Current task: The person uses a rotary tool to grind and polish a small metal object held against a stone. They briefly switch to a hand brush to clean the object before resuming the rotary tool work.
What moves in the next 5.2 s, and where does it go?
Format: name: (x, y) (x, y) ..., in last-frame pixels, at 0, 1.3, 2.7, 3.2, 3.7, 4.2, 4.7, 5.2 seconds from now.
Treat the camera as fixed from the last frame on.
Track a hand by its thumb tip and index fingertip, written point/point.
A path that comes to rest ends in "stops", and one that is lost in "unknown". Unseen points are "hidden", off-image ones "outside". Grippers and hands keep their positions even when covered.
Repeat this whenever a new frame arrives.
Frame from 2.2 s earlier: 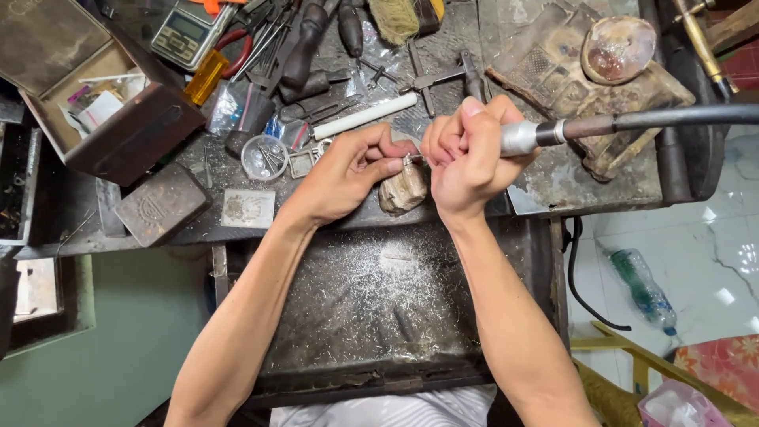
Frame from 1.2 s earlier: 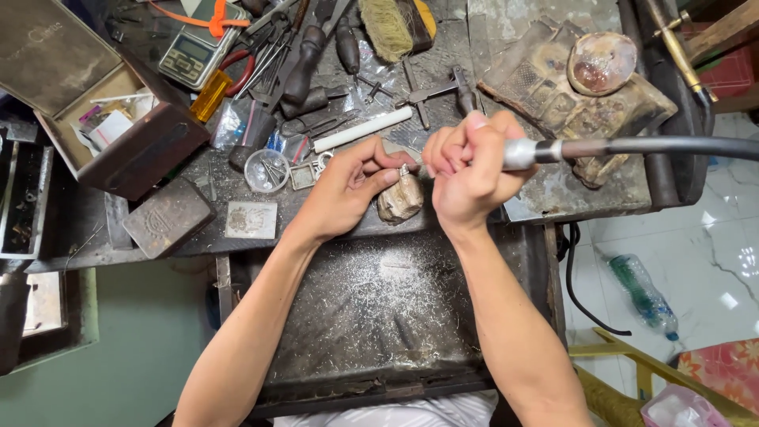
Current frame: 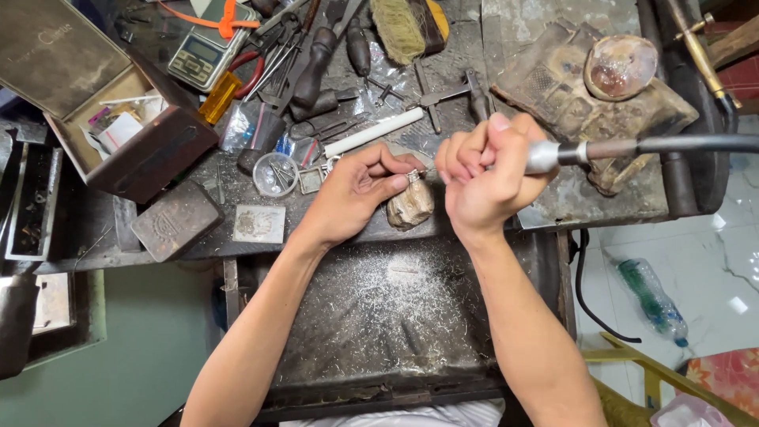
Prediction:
silver rotary tool handpiece with black flexible shaft: (535, 158) (520, 169) (534, 134) (508, 101) (554, 168) (539, 174) (536, 172) (530, 174)
right hand: (495, 117)/(491, 162) (474, 131)/(479, 174) (504, 92)/(494, 132) (483, 62)/(484, 97) (518, 123)/(509, 168) (499, 132)/(498, 175) (495, 130)/(494, 174) (486, 132)/(488, 176)

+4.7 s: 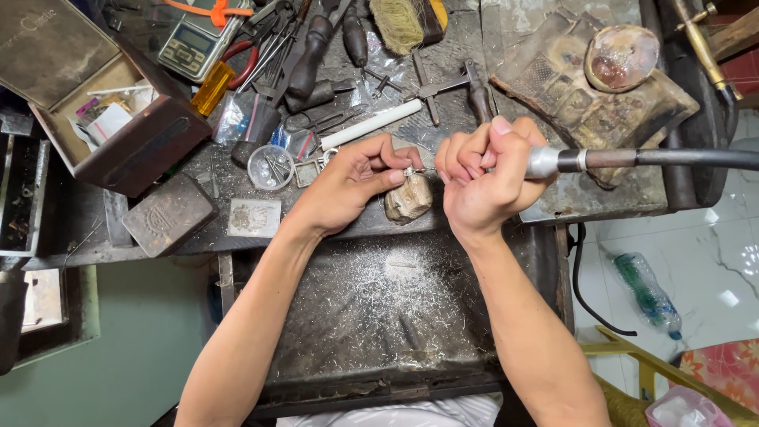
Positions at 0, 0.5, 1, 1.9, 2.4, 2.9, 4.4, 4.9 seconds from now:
silver rotary tool handpiece with black flexible shaft: (536, 163) (530, 165) (528, 163) (528, 159) (527, 162) (529, 166) (577, 146) (519, 93)
right hand: (494, 120)/(493, 164) (486, 122)/(487, 166) (486, 120)/(488, 165) (484, 119)/(485, 163) (480, 123)/(484, 165) (483, 124)/(486, 167) (537, 105)/(527, 143) (487, 59)/(486, 93)

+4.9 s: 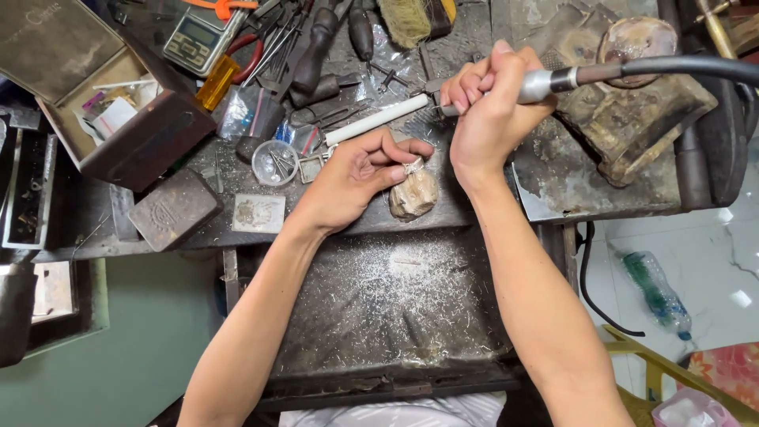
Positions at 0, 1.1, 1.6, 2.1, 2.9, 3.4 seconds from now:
silver rotary tool handpiece with black flexible shaft: (529, 88) (552, 144) (553, 149) (544, 141) (535, 124) (541, 138)
right hand: (497, 53)/(495, 87) (503, 114)/(511, 149) (506, 115)/(510, 153) (496, 108)/(503, 146) (488, 97)/(494, 137) (494, 109)/(499, 146)

